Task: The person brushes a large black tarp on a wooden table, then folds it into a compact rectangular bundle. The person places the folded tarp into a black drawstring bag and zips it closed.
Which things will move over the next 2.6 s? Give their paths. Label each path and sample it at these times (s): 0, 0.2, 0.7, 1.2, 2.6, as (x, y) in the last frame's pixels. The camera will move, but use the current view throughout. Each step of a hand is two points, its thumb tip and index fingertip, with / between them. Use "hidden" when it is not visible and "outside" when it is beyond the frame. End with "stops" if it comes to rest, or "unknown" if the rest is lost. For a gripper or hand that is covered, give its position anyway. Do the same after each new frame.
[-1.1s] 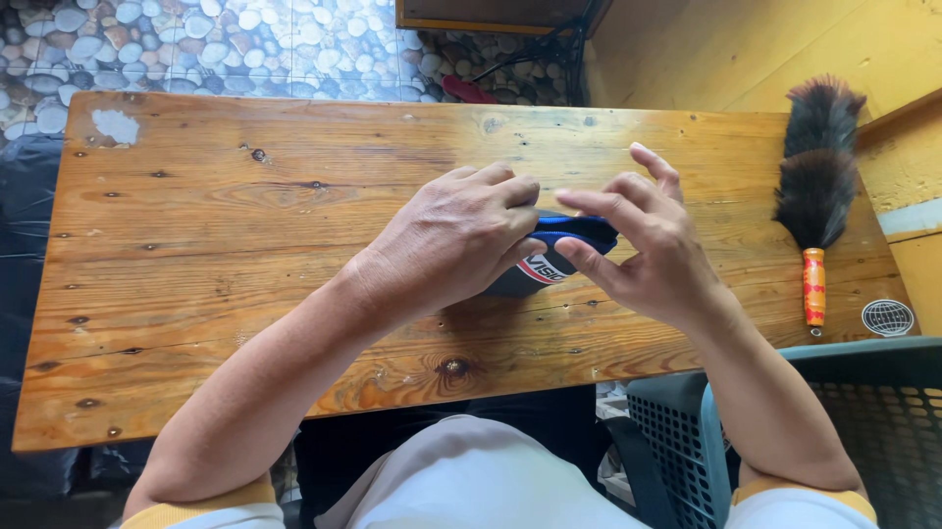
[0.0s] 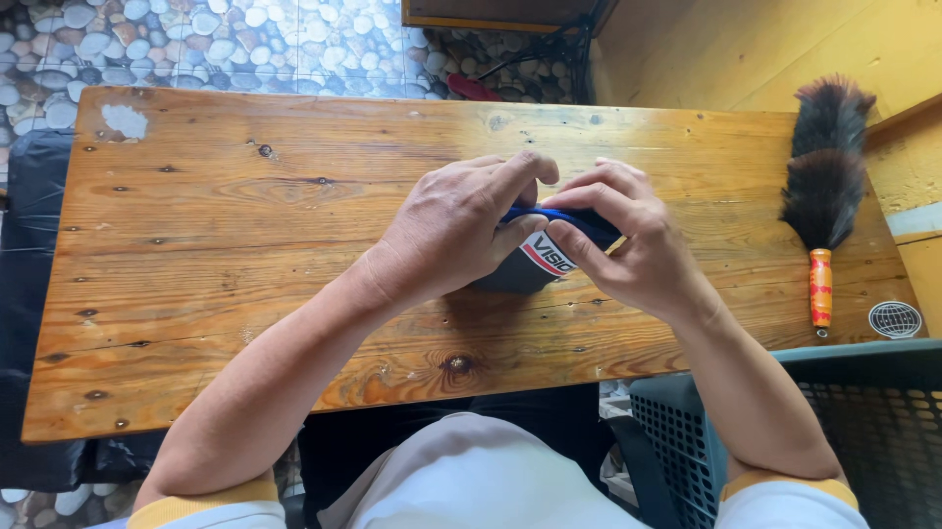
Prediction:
left hand: (542, 222)/(548, 180) (543, 232)/(529, 192) (534, 233)/(501, 201) (529, 241)/(498, 206) (527, 229)/(501, 212)

